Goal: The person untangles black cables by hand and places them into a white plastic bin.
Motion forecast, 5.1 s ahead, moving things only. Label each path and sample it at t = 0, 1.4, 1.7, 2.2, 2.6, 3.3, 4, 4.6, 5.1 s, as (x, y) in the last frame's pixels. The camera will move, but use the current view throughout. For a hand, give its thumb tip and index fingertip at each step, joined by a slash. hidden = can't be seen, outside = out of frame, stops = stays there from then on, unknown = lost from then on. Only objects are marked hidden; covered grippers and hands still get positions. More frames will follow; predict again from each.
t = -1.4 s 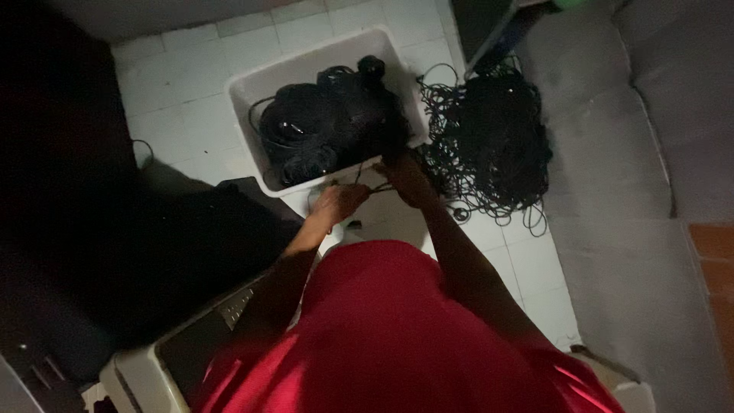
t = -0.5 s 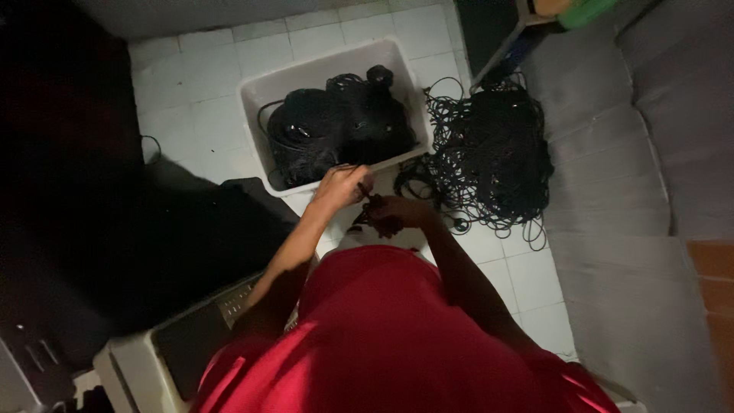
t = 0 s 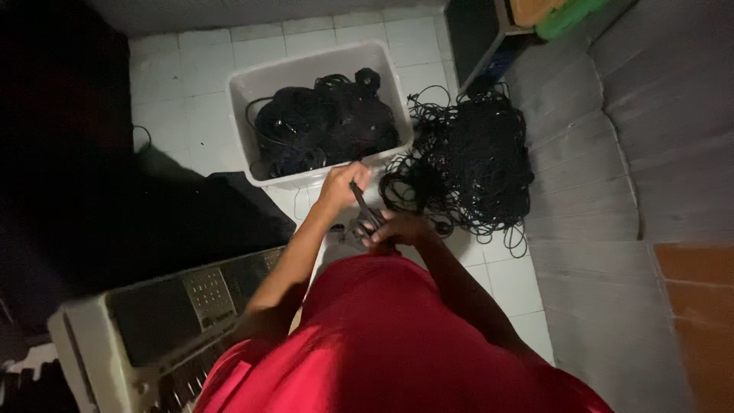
small coiled black cable: (369, 218) (357, 194) (372, 186) (376, 185) (370, 180) (357, 124) (344, 63) (353, 58) (365, 70)
left hand: (370, 171)/(363, 173) (359, 228)/(358, 217) (368, 225)/(366, 216) (385, 198)/(369, 180) (379, 188)/(374, 158) (343, 131)/(343, 118) (350, 105)/(350, 104) (353, 77)/(354, 67) (352, 69)/(351, 60)
right hand: (374, 238)/(363, 230) (328, 206)/(348, 212) (343, 192)/(367, 202) (367, 161)/(369, 194) (371, 176)/(362, 177) (354, 117)/(352, 123) (335, 53)/(337, 53) (340, 46)/(346, 54) (355, 64)/(362, 85)

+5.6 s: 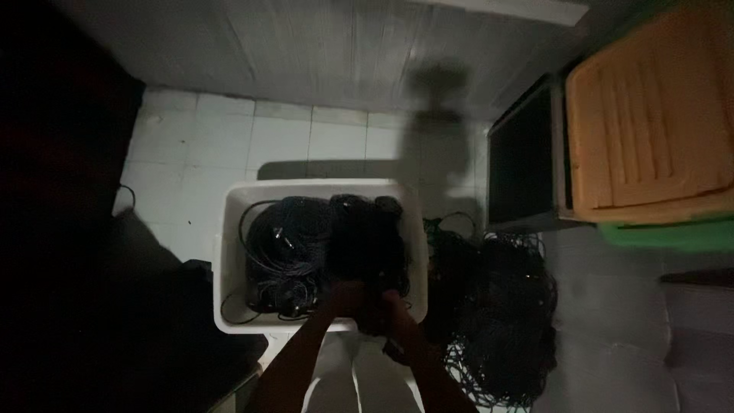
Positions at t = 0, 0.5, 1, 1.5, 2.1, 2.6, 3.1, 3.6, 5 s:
small coiled black cable: (373, 310) (368, 283) (370, 293) (375, 305) (366, 304) (372, 303) (365, 304) (363, 306) hidden
left hand: (365, 309)/(364, 294) (367, 313)/(366, 300) (373, 306)/(371, 294) (376, 305)/(372, 293) (371, 307)/(365, 293) (374, 305)/(368, 290) (370, 305)/(362, 290) (368, 305)/(362, 290) (395, 328)/(405, 321)
right hand: (369, 305)/(372, 318) (361, 270)/(366, 276) (362, 291)/(366, 297) (368, 301)/(370, 307) (368, 295)/(369, 297) (366, 301)/(364, 302) (376, 291)/(382, 284) (366, 298)/(381, 288) (395, 342)/(416, 336)

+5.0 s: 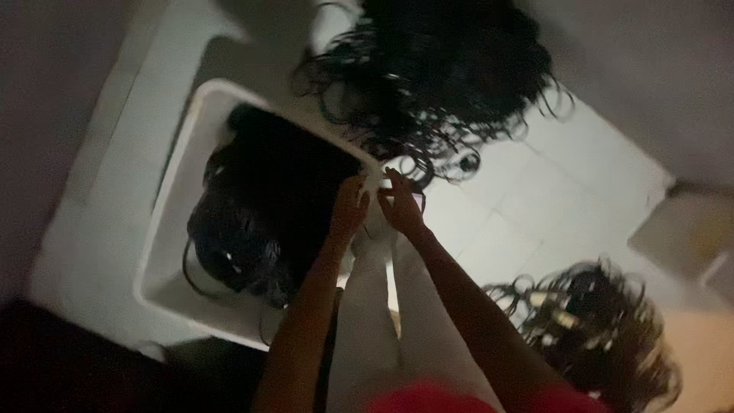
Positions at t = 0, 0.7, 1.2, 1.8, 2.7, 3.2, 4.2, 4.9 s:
long looped black cable: (411, 170) (411, 170) (416, 168) (395, 166) (426, 190) (476, 221) (558, 275) (506, 282)
left hand: (367, 191)/(365, 177) (458, 185)/(459, 173) (431, 150)/(429, 139) (423, 149)/(421, 139) (473, 193)/(469, 206) (544, 290)/(526, 288) (655, 379)/(619, 356) (559, 329)/(531, 315)
right hand: (379, 197)/(386, 171) (471, 215)/(486, 197) (459, 170)/(464, 157) (424, 146)/(435, 135) (439, 237)/(449, 219) (482, 258)/(492, 243) (631, 323)/(618, 312) (569, 353)/(565, 354)

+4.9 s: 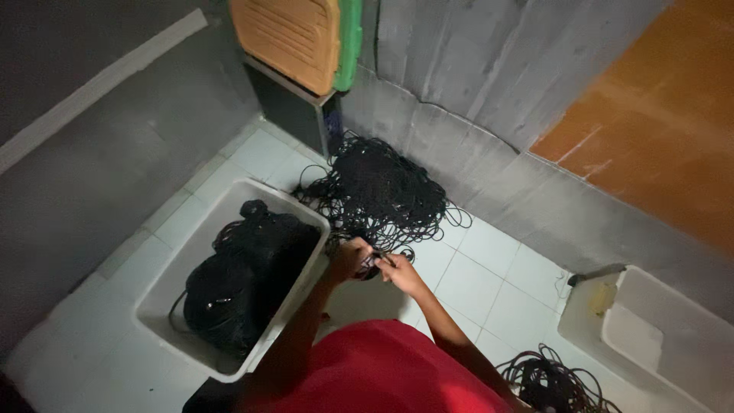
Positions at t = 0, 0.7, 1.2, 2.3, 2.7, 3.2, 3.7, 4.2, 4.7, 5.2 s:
long looped black cable: (369, 263) (351, 256) (359, 244) (354, 260) (363, 261) (363, 242) (361, 240) (355, 258) (364, 244) (364, 231)
left hand: (371, 250)/(365, 253) (351, 236)/(351, 233) (367, 256)/(365, 250) (357, 247)/(355, 244) (362, 251)/(362, 249) (366, 282)/(366, 281) (364, 275)/(357, 271) (357, 251)/(358, 244) (364, 250)/(361, 247) (363, 282)/(355, 280)
right hand: (377, 261)/(381, 271) (356, 257)/(352, 259) (356, 221)/(356, 229) (366, 258)/(357, 262) (368, 250)/(355, 248) (371, 214)/(367, 224) (365, 220)/(363, 233) (371, 248)/(344, 250) (359, 237)/(353, 241) (362, 204)/(361, 217)

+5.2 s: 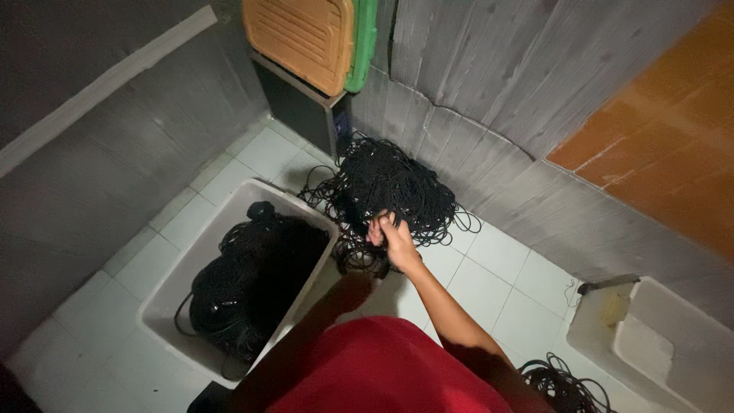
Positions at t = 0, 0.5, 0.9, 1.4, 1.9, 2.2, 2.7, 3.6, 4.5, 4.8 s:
long looped black cable: (380, 241) (377, 250) (372, 271) (372, 263) (386, 240) (388, 239) (376, 271) (389, 253) (389, 249) (379, 272)
left hand: (376, 292)/(368, 289) (380, 276)/(375, 270) (373, 264)/(366, 256) (367, 250)/(365, 248) (373, 277)/(376, 273) (384, 284)/(372, 287) (374, 269)/(366, 262) (377, 273)/(374, 274) (386, 284)/(371, 284) (381, 265)/(371, 258)
right hand: (381, 216)/(378, 229) (371, 244)/(380, 261) (378, 258)/(378, 262) (377, 264)/(368, 256) (398, 215)/(393, 221) (383, 218)/(384, 226) (378, 260)/(375, 263) (395, 243)/(392, 246) (384, 239)/(386, 250) (386, 261)/(378, 281)

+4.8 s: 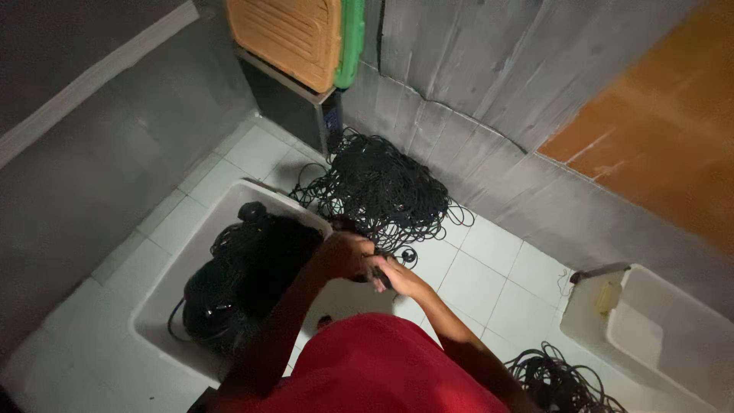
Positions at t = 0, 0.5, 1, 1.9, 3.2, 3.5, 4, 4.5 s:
long looped black cable: (376, 270) (371, 265) (389, 244) (388, 241) (378, 259) (374, 261) (390, 243) (397, 220)
left hand: (378, 262)/(367, 256) (369, 252)/(376, 236) (378, 263)/(375, 261) (379, 273)/(366, 270) (376, 247)/(380, 251) (374, 251)/(375, 251) (376, 258)/(372, 257) (382, 280)/(378, 270)
right hand: (382, 258)/(375, 278) (368, 284)/(363, 285) (384, 248)/(382, 253) (376, 240)/(384, 252) (374, 267)/(368, 258) (368, 276)/(361, 263) (395, 245)/(398, 255) (381, 209)/(383, 221)

